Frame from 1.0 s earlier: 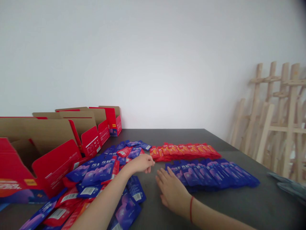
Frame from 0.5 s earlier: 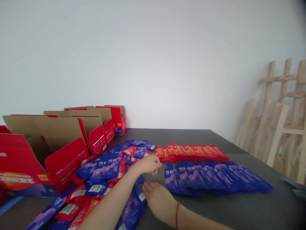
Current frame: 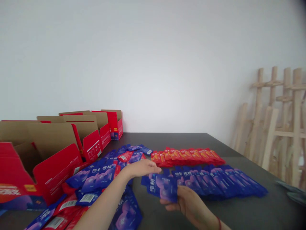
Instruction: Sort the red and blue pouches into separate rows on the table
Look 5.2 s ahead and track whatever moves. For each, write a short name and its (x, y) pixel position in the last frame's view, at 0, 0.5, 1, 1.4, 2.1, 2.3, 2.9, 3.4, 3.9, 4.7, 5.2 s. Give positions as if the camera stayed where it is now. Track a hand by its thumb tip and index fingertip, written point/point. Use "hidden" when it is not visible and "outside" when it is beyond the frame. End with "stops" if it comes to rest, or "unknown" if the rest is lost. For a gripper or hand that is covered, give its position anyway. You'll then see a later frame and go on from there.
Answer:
blue pouch: (161, 186) (160, 190) (165, 195) (171, 193) (169, 186) stops
blue pouch: (127, 214) (127, 214) (127, 214) (127, 214) (127, 214) (127, 214) (127, 214) (130, 211) (160, 199) (168, 191) (166, 192)
left hand: (161, 172)/(156, 177) (160, 185)/(155, 186) (158, 196)/(156, 190) (159, 181)/(157, 181) (154, 171)/(156, 175) (153, 171)/(155, 174) (152, 164)/(155, 167) (155, 165)/(156, 170) (156, 195)/(154, 193) (157, 194)/(151, 194) (160, 202)/(161, 197)
right hand: (171, 189)/(161, 193) (179, 203)/(162, 189) (174, 207)/(162, 199) (180, 193)/(166, 185) (179, 196)/(169, 183) (179, 199)/(167, 187) outside/(139, 204) outside/(130, 212) (169, 196)/(162, 189) (172, 190)/(168, 193) (165, 195)/(163, 191)

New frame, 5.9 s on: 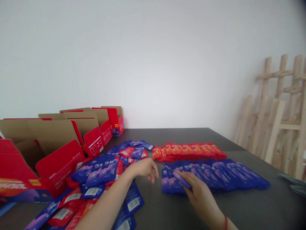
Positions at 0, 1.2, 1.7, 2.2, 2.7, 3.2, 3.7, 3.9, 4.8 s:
blue pouch: (132, 199) (132, 199) (132, 199) (137, 196) (140, 194) (162, 215) outside outside (177, 199)
left hand: (158, 179)/(158, 182) (153, 167)/(154, 171) (140, 192)/(147, 193) (131, 203)/(144, 193) (141, 197)/(146, 193) (147, 214)/(147, 215) outside/(169, 226) outside/(167, 225) (165, 203)/(169, 206)
right hand: (184, 184)/(175, 174) (186, 194)/(175, 181) (186, 193)/(175, 181) (175, 206)/(164, 185) (149, 196)/(141, 187) (167, 211)/(159, 203) outside/(163, 224) outside/(170, 229) (180, 204)/(170, 195)

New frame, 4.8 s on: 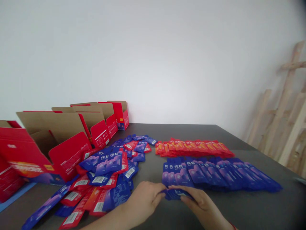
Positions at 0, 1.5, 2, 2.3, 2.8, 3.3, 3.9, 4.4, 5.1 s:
blue pouch: (176, 193) (183, 177) (182, 177) (181, 174) (181, 174) (181, 174) (181, 174) (181, 174) hidden
blue pouch: (122, 195) (122, 195) (122, 195) (122, 195) (132, 189) (164, 198) (157, 192) (165, 197) (217, 171)
left hand: (165, 196)/(168, 198) (185, 190)/(178, 169) (168, 172)/(169, 167) (151, 150)/(156, 151) (152, 153)/(156, 154) (158, 197)/(155, 199) (156, 183)/(153, 187) (157, 203)/(165, 190) (167, 177)/(172, 180)
right hand: (178, 198)/(170, 188) (192, 191)/(183, 172) (192, 194)/(182, 171) outside/(140, 193) (136, 205)/(132, 185) (166, 200)/(164, 199) (170, 206)/(166, 186) (171, 200)/(158, 192) (220, 178)/(207, 168)

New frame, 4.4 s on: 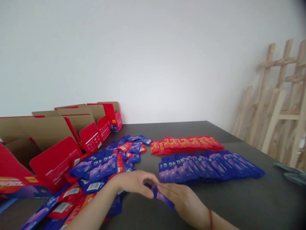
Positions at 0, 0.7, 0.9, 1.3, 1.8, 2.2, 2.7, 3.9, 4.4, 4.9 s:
blue pouch: (163, 196) (209, 165) (223, 163) (218, 166) (211, 166) (211, 166) (211, 166) hidden hidden hidden
blue pouch: hidden hidden hidden hidden hidden hidden (128, 170) (154, 175) (154, 199) (170, 214)
left hand: (155, 203)/(162, 189) (164, 176)/(169, 178) (165, 174)/(168, 177) (163, 173)/(166, 176) (129, 167)/(132, 159) (125, 189)/(134, 167) (124, 172)/(130, 170) (150, 183)/(150, 184) (136, 186)/(152, 184) (155, 208)/(164, 200)
right hand: (168, 198)/(155, 191) (213, 171)/(201, 163) (226, 165)/(211, 156) (215, 180)/(205, 165) (215, 184)/(209, 167) (181, 195)/(171, 175) (127, 177)/(125, 179) (158, 176)/(153, 166) (164, 202)/(150, 195) (185, 225)/(166, 215)

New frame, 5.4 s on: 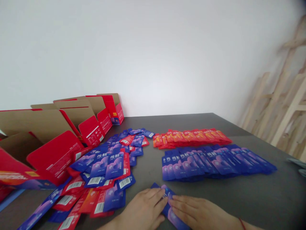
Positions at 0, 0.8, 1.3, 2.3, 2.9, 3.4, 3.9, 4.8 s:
blue pouch: (172, 208) (181, 199) (234, 158) hidden hidden hidden hidden hidden
pile of red and blue pouches: (103, 174) (103, 174) (103, 174) (103, 174) (103, 174) (103, 174) (111, 161) (113, 169)
right hand: (186, 223)/(169, 212) (193, 212)/(180, 196) (241, 166)/(222, 154) (192, 178)/(185, 163) (132, 155)/(133, 151) (133, 158)/(134, 153) (138, 135)/(140, 132) (132, 140)/(134, 137)

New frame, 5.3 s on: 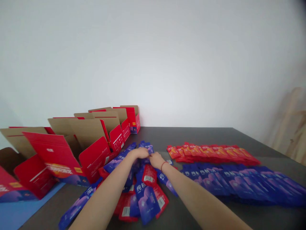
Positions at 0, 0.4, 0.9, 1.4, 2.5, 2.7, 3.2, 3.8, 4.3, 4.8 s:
pile of red and blue pouches: (131, 182) (139, 181) (135, 184) (169, 165) stops
blue pouch: hidden (147, 147) (151, 138) (158, 180) hidden hidden hidden hidden hidden hidden
blue pouch: (168, 182) (168, 182) (168, 182) (172, 191) (196, 180) (197, 175) (203, 187) (201, 193) (220, 196) (241, 185)
right hand: (147, 161)/(148, 157) (152, 159)/(155, 157) (148, 162)/(150, 161) (169, 184)/(165, 180) (203, 190)/(187, 169) (203, 184)/(188, 167) (205, 187)/(190, 179) (200, 194)/(188, 186) (221, 198)/(208, 182) (245, 189)/(226, 176)

